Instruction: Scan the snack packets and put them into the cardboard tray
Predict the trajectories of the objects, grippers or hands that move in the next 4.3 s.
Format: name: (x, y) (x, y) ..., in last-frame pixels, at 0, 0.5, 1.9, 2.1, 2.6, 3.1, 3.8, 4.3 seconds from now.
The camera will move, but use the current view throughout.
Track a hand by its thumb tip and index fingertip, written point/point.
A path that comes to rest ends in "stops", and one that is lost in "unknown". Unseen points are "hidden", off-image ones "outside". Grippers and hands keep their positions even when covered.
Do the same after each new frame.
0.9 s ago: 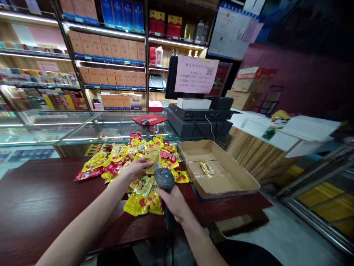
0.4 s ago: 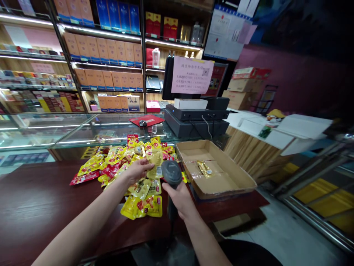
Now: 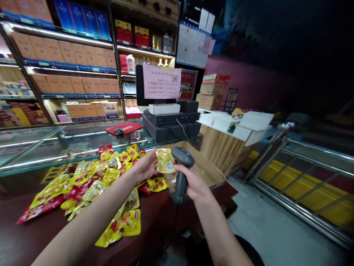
handheld barcode scanner: (181, 167) (196, 162) (119, 211) (115, 218) (126, 210) (126, 209) (129, 201) (128, 203)
yellow snack packet: (165, 160) (188, 180) stops
yellow snack packet: hidden hidden (92, 218) (98, 218) (107, 214) (111, 177) (117, 172) (117, 174)
left hand: (157, 150)/(166, 154) (164, 147)/(166, 153) (89, 223)/(89, 206) (99, 217)/(98, 203) (105, 211)/(106, 200) (115, 177)/(110, 174) (120, 172)/(118, 166) (119, 176)/(116, 170)
right hand: (175, 165)/(175, 161) (188, 159)/(189, 157) (105, 224)/(106, 211) (102, 231)/(103, 217) (114, 225)/(114, 213) (111, 221)/(118, 214) (116, 209)/(120, 209) (115, 211)/(119, 213)

